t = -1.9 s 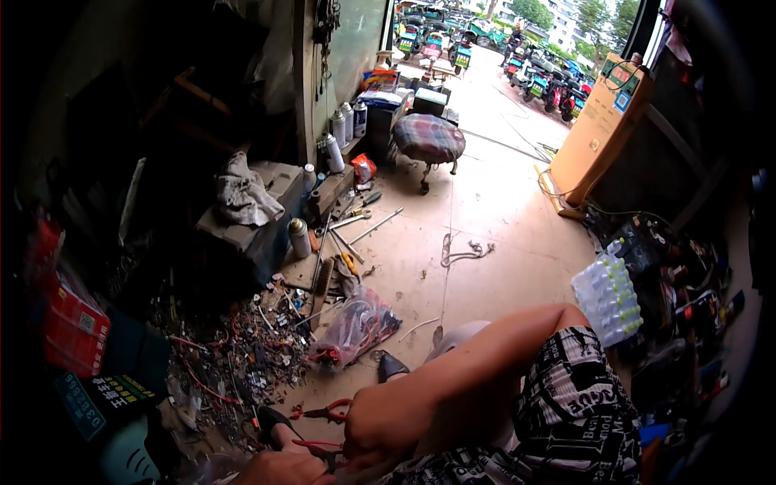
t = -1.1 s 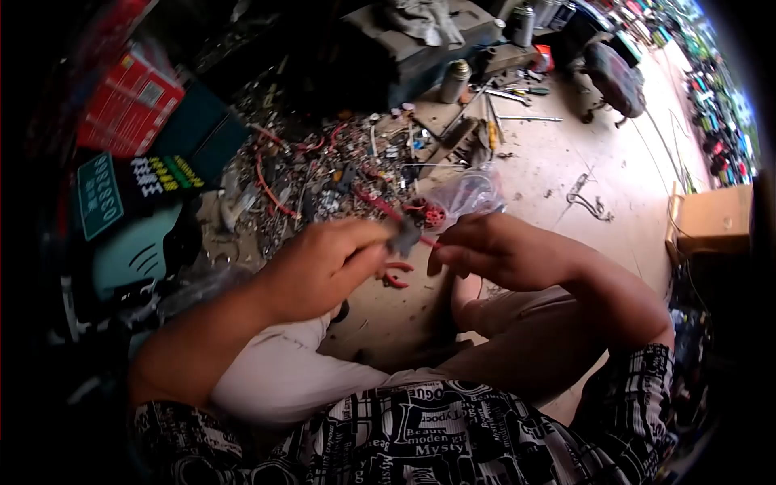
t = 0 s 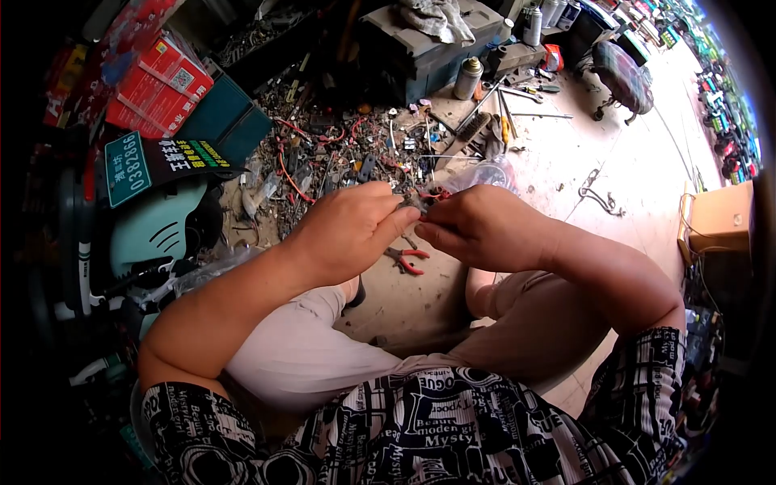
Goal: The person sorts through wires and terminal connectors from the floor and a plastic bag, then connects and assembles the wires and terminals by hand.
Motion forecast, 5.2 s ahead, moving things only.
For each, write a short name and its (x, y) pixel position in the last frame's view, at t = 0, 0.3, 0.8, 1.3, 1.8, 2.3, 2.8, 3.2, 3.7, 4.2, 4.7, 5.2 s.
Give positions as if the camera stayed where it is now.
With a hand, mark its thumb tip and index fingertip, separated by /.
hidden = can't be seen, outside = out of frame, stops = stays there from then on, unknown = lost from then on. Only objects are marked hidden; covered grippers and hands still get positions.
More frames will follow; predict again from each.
red and black wires with ring terminals: (415, 204) (411, 220) (437, 260) (437, 296) (433, 128) (429, 167) (443, 191) (444, 170) (451, 187) (465, 319) (452, 250) (463, 243)
left hand: (411, 216)/(391, 218) (408, 232)/(391, 227) (433, 283)/(412, 282) (409, 308)/(370, 303) (390, 166)/(369, 204) (449, 187)/(437, 216) (449, 183)/(425, 210) (448, 177)/(427, 200) (442, 186)/(418, 207) (429, 333)/(427, 327) (426, 278)/(424, 290) (436, 265)/(435, 271)
right hand: (429, 231)/(449, 239) (431, 247)/(441, 241) (459, 285)/(465, 276) (490, 304)/(510, 292) (542, 123)/(501, 100) (430, 240)/(444, 177) (446, 208)/(454, 222) (446, 202)/(446, 204) (458, 209)/(461, 217) (509, 337)/(513, 327) (491, 262)/(477, 243) (456, 274)/(430, 239)

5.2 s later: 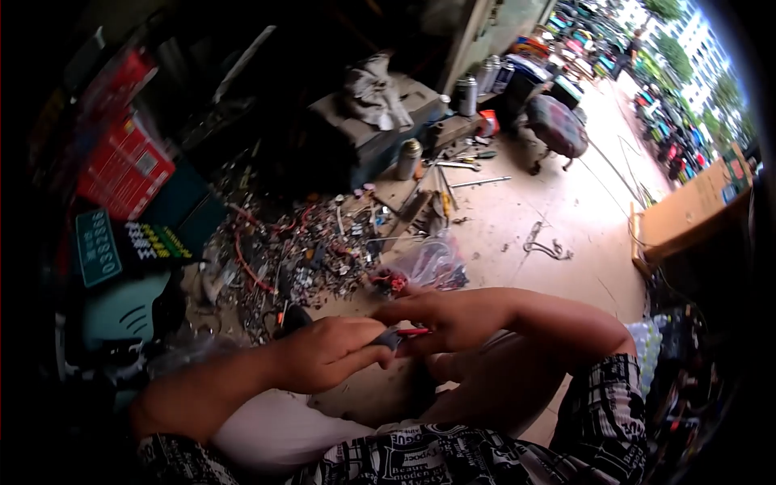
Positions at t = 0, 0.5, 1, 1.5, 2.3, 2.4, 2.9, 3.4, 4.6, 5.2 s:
red and black wires with ring terminals: (405, 333) (398, 347) (410, 393) (462, 259) (399, 284) (400, 272) (390, 289) (385, 340) (317, 309) (372, 256)
left hand: (384, 354)/(385, 358) (386, 355)/(363, 361) (375, 408)/(329, 401) (313, 355)/(298, 356) (382, 274)/(390, 273) (378, 262)/(386, 265) (380, 265)/(386, 269) (381, 286)/(399, 302) (312, 280)/(309, 299) (353, 251)/(360, 252)
right hand: (402, 359)/(378, 332) (393, 358)/(398, 346) (428, 401)/(435, 385) (455, 268)/(455, 273) (385, 292)/(385, 305) (384, 285)/(390, 289) (402, 294)/(405, 278) (400, 332)/(404, 315) (443, 274)/(455, 272) (377, 266)/(376, 273)

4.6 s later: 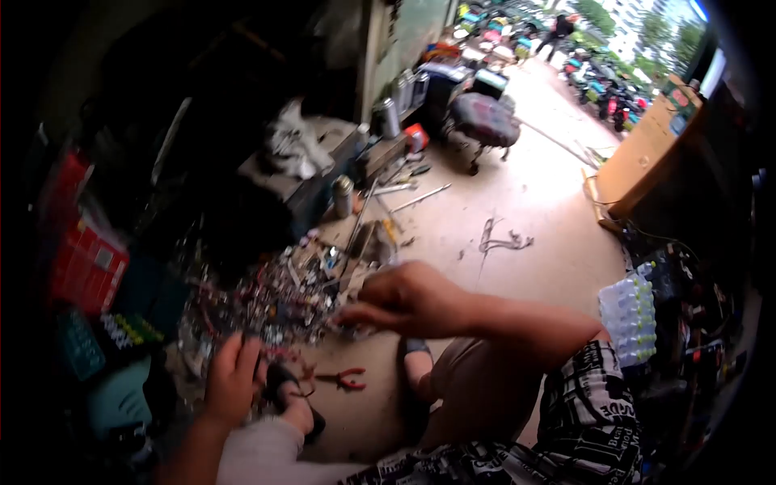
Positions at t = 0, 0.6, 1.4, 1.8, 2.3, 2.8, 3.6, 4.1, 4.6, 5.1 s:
red and black wires with ring terminals: (267, 366) (297, 310) (286, 322) (326, 372) (339, 373) (364, 433) (380, 341) (321, 302) (273, 317) (306, 274)
left hand: (255, 341)/(258, 358) (273, 310)/(283, 309) (277, 318)/(278, 295) (320, 375)/(329, 369) (327, 393)/(330, 388) (344, 467)/(329, 464) (275, 398)/(279, 380) (240, 317)/(259, 313) (233, 281)/(274, 266) (236, 293)/(226, 268)
right hand: (355, 314)/(373, 307) (305, 317)/(311, 322) (304, 346)/(308, 321) (337, 380)/(282, 323) (345, 378)/(341, 353) (397, 427)/(387, 419) (402, 346)/(394, 340) (310, 329)/(319, 346) (266, 336)/(274, 347) (297, 275)/(293, 294)

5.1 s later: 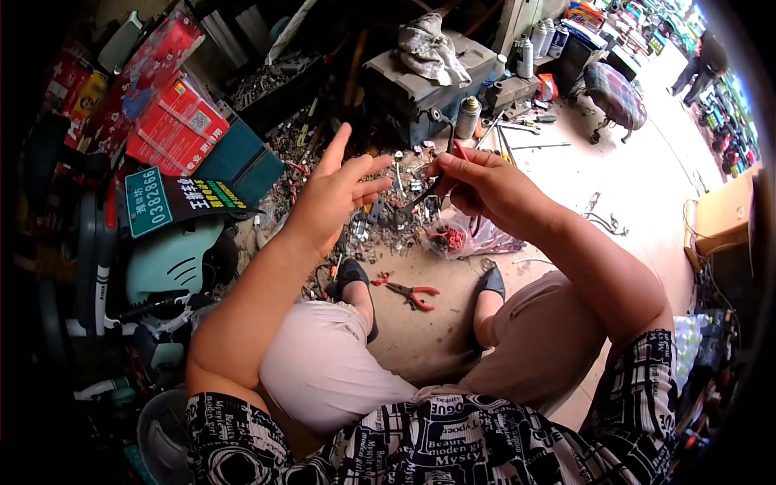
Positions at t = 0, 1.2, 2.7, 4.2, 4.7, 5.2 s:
red and black wires with ring terminals: (453, 158) (430, 204) (429, 187) (442, 191) (451, 257) (459, 304)
left hand: (366, 158)/(354, 136) (350, 145)/(357, 154) (358, 146)/(377, 145) (414, 186)/(412, 191) (438, 279)/(434, 261) (437, 321)/(420, 317)
right hand: (444, 156)/(431, 175) (431, 217)/(430, 227) (439, 188)/(432, 200) (447, 207)/(447, 219) (461, 261)/(456, 267) (475, 316)/(470, 306)

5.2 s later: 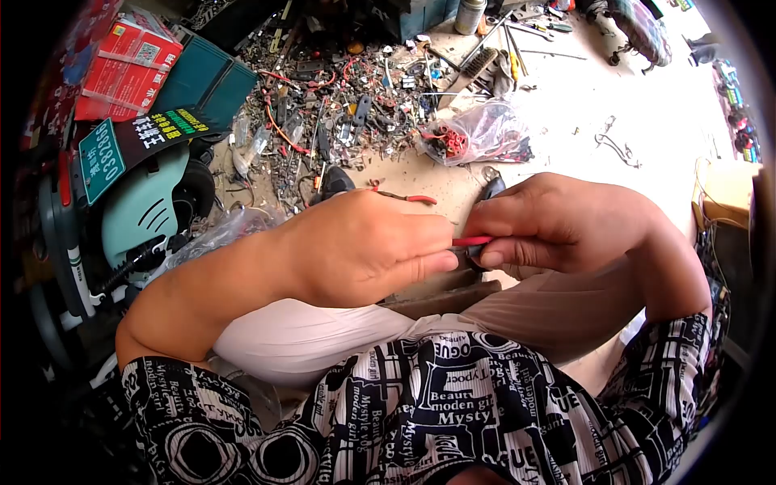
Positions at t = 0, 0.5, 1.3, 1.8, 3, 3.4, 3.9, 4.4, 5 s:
red and black wires with ring terminals: (470, 242) (477, 101) (466, 56) (478, 53) (459, 89) (469, 147) (427, 21) (423, 21) (422, 31)
left hand: (439, 266)/(415, 259) (415, 111)/(422, 85) (363, 26)/(380, 33) (449, 75)/(462, 78) (429, 104)/(432, 98) (443, 159)/(447, 159) (331, 58)/(352, 68) (344, 54)/(375, 62) (342, 52)/(372, 59)
right hand: (495, 264)/(486, 246) (492, 123)/(491, 117) (500, 35)/(470, 65) (523, 23)/(499, 60) (483, 81)/(477, 108) (456, 146)/(462, 150) (525, 60)/(505, 74) (520, 69)/(501, 84) (501, 76)/(483, 92)

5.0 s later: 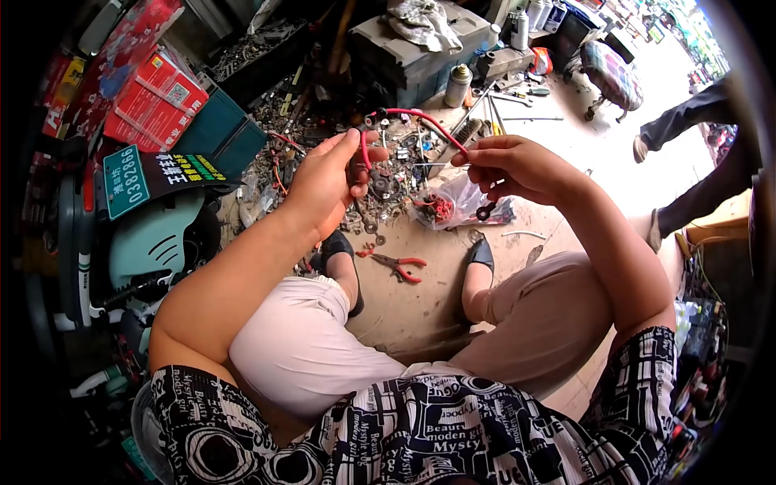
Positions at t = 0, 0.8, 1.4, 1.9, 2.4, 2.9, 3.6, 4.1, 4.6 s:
red and black wires with ring terminals: (412, 116) (405, 149) (410, 127) (411, 123) (406, 131) (377, 140) (436, 218) hidden hidden
clear plastic bag of wires: (461, 205) (461, 205) (461, 205) (461, 205) (461, 205) (461, 205) (502, 171) (525, 172) (533, 182)
left hand: (352, 131)/(374, 138) (381, 127)/(394, 139) (384, 134)/(388, 134) (382, 121)/(390, 126) (373, 98)/(396, 96) (365, 118)/(371, 118) (432, 209)/(429, 204) (455, 214)/(452, 212) (462, 204)/(463, 202)
right hand: (472, 151)/(459, 164) (452, 172)/(434, 168) (443, 169)/(443, 184) (434, 175)/(428, 185) (396, 214)/(400, 222) (410, 203)/(409, 207) (454, 193)/(457, 180) (453, 194)/(454, 185) (464, 191)/(463, 185)

